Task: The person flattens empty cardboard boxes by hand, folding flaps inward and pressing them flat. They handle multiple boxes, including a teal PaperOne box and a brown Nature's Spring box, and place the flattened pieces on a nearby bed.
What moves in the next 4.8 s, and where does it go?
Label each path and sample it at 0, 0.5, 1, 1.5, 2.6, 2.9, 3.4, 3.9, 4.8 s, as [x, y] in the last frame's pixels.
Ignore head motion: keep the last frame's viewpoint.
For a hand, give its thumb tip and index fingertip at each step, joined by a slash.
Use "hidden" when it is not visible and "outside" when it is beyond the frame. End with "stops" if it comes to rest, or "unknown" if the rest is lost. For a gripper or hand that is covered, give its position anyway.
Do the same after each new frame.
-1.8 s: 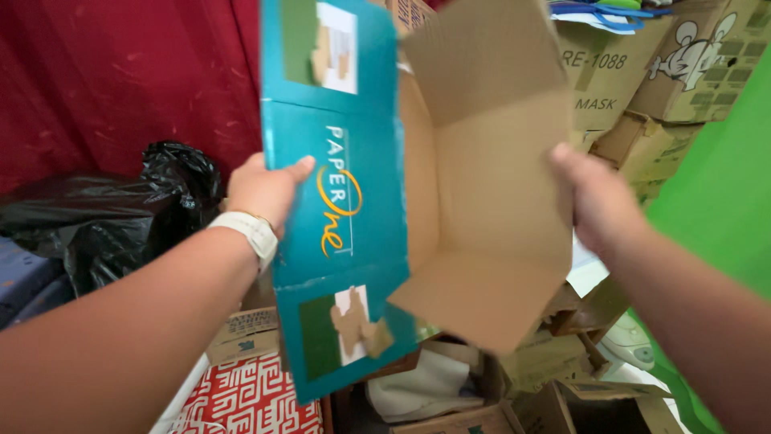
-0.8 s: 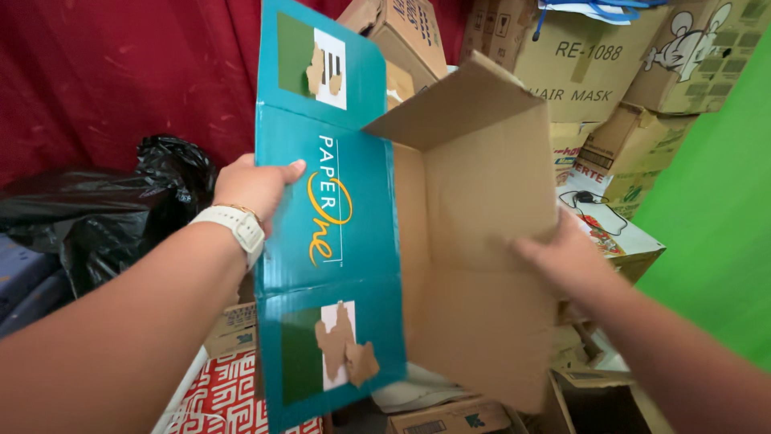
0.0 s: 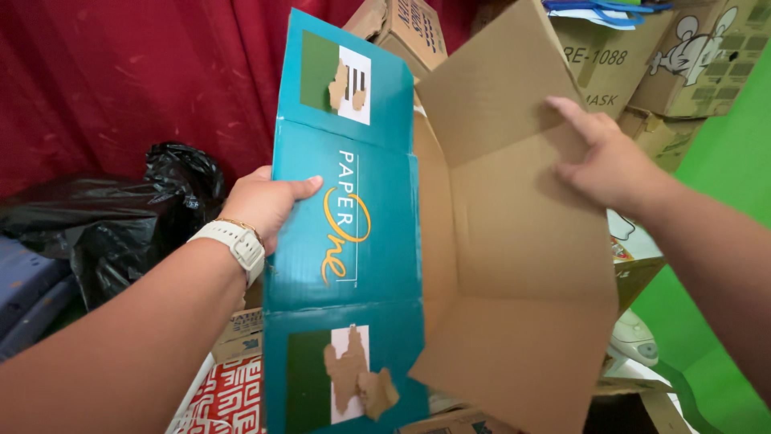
teal PaperOne cardboard box: [428, 229] [419, 209] [412, 215] [352, 210] [129, 269] [76, 284] [50, 343] outside outside
left hand: [320, 178]/[313, 175] [373, 167]/[356, 166] [354, 155]/[352, 151] [271, 180]/[272, 175] outside outside outside unknown
right hand: [555, 173]/[550, 101] [513, 182]/[523, 89] [412, 211]/[394, 166] [349, 212]/[322, 185] [327, 248]/[311, 257] [284, 229]/[279, 225] [268, 241]/[265, 230] [118, 282]/[115, 266] [69, 315]/[72, 298]

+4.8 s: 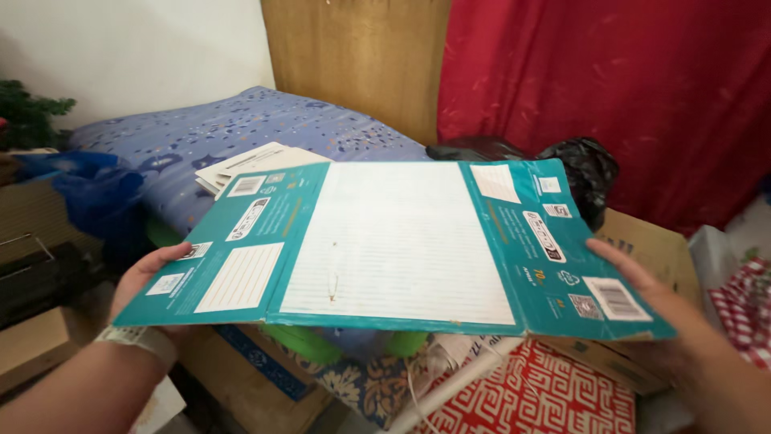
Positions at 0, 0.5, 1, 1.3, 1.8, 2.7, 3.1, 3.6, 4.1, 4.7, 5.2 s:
teal PaperOne cardboard box: [395, 247] [383, 245] [337, 187] [312, 174] [307, 185] [305, 189] [309, 190] [312, 183] stops
left hand: [183, 248]/[207, 249] [208, 235]/[232, 241] [199, 172]/[211, 178] [215, 164]/[222, 160] [227, 184]/[231, 182] [231, 194]/[227, 199] [223, 213]/[227, 208] [277, 162]/[261, 159] [402, 183]/[390, 185] [671, 317]/[639, 306] outside
right hand: [611, 273]/[592, 256] [534, 229]/[529, 228] [461, 204]/[468, 196] [414, 195]/[428, 188] [392, 217]/[409, 202] [364, 232]/[408, 212] [367, 225]/[405, 209] [392, 208]/[433, 198] [546, 245]/[591, 241] outside outside

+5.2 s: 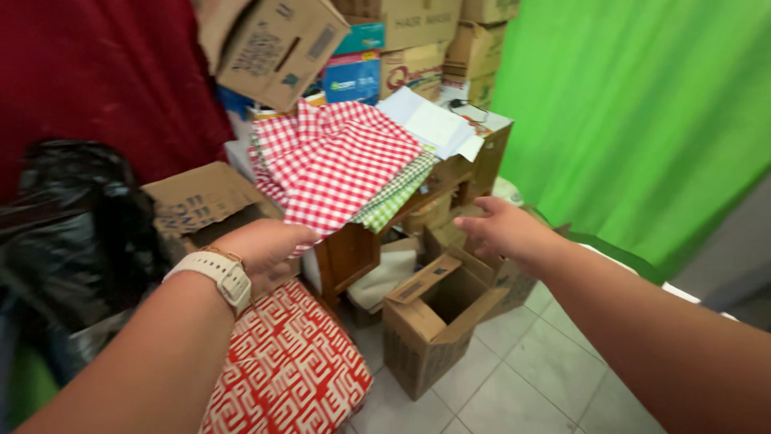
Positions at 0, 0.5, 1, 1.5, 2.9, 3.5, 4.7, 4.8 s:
brown Nature's Spring cardboard box: [436, 319] [436, 319] [436, 319] [436, 319] [442, 274] [412, 235] [278, 294] [288, 295]
left hand: [320, 234]/[311, 246] [384, 182]/[368, 190] [423, 166]/[408, 174] [440, 198]/[425, 210] [470, 249]/[433, 231] [411, 250]/[386, 215] [250, 303]/[208, 287] [280, 296]/[222, 260]
right hand: [457, 221]/[477, 203] [497, 199]/[511, 192] [509, 180]/[511, 182] [496, 232]/[494, 234] [486, 205]/[472, 208] [484, 108]/[462, 111] [355, 175]/[338, 180] [349, 176]/[335, 179]

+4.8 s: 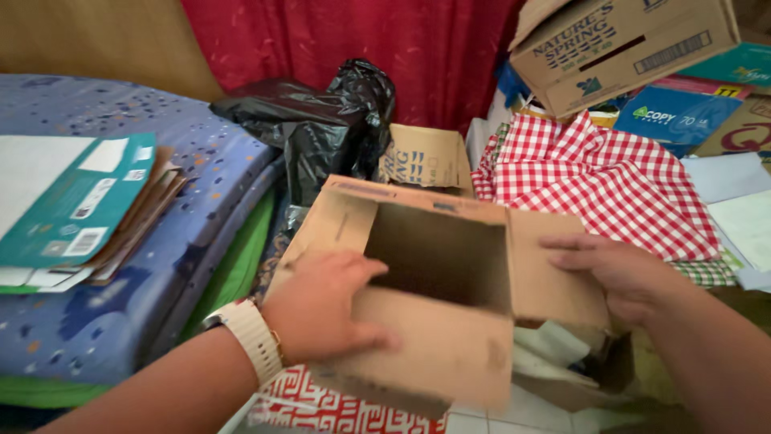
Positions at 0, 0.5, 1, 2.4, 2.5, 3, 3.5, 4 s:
brown Nature's Spring cardboard box: [422, 295] [412, 292] [416, 287] [404, 328] [405, 330] [416, 226] [395, 232] [366, 216]
left hand: [394, 340]/[380, 266] [391, 342]/[398, 325] [378, 333]/[395, 325] [285, 275]/[289, 233] [283, 288]/[287, 236] [310, 163]/[314, 161] [301, 159]/[304, 160] [234, 214]/[247, 207]
right hand: [555, 256]/[538, 245] [493, 248]/[493, 184] [438, 212]/[437, 199] [505, 283]/[481, 255] [506, 302]/[480, 272] [454, 159]/[466, 122] [542, 52]/[532, 55] [628, 183]/[608, 194]

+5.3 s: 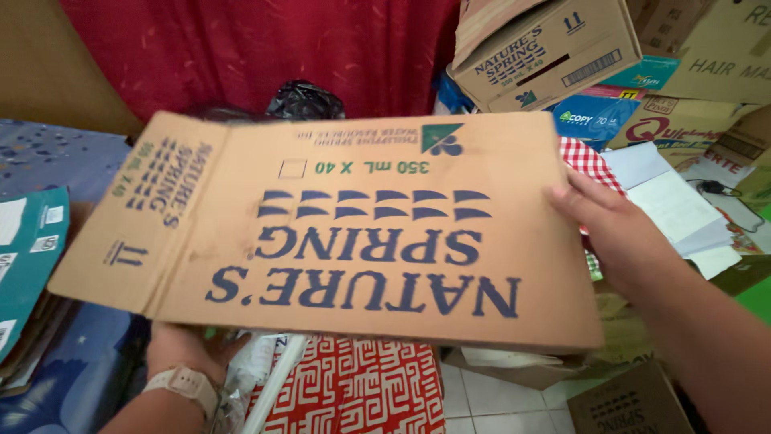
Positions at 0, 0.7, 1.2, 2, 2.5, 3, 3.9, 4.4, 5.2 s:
brown Nature's Spring cardboard box: [367, 229] [378, 264] [385, 297] [419, 271] [390, 272] [417, 289] [420, 290] [434, 305] [436, 309]
left hand: [178, 300]/[204, 293] [186, 342]/[222, 363] [212, 345]/[236, 364] [248, 324]/[255, 337] [337, 217]/[337, 237] [401, 276]/[359, 261] [409, 298]/[356, 261] [429, 315]/[363, 258] [443, 266]/[339, 212]
right hand: [562, 191]/[547, 170] [508, 138]/[476, 132] [505, 195]/[485, 235] [476, 199]/[489, 199] [410, 249]/[445, 205] [430, 264]/[469, 218] [425, 266]/[459, 261] [446, 271]/[462, 260] [458, 264]/[466, 261]

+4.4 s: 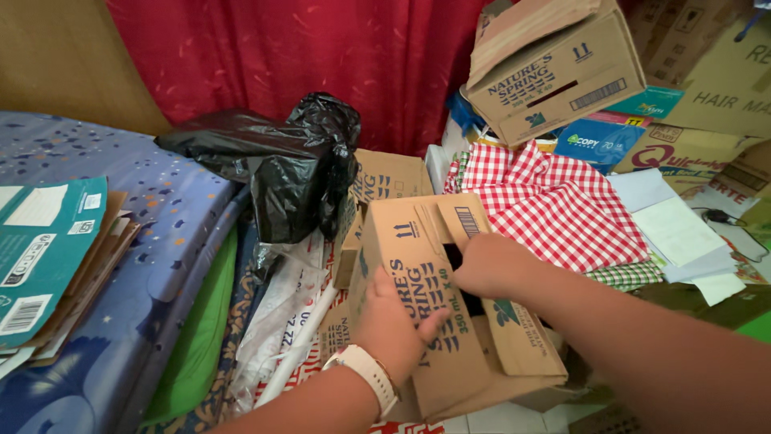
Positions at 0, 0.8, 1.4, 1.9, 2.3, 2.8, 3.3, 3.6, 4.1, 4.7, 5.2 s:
brown Nature's Spring cardboard box: [446, 307] [447, 311] [435, 305] [422, 297] [421, 298] [419, 293] [411, 294] [401, 300] [384, 303] [391, 302] [399, 288]
left hand: [442, 315]/[381, 259] [456, 270]/[361, 215] [419, 277]/[333, 218] [390, 270]/[305, 217] [392, 265]/[308, 216] [398, 263]/[313, 219] [357, 263]/[358, 258] [351, 260]/[350, 261] [346, 253]/[341, 257] [343, 248]/[338, 253] [338, 235]/[338, 238]
right hand: [459, 275]/[473, 266] [469, 270]/[476, 268] [503, 248]/[507, 257] [481, 232]/[469, 233] [465, 238]/[465, 185] [424, 236]/[406, 194] [394, 250]/[375, 206] [393, 247]/[371, 211] [369, 245]/[354, 217] [371, 251]/[361, 215] [375, 254]/[375, 233]

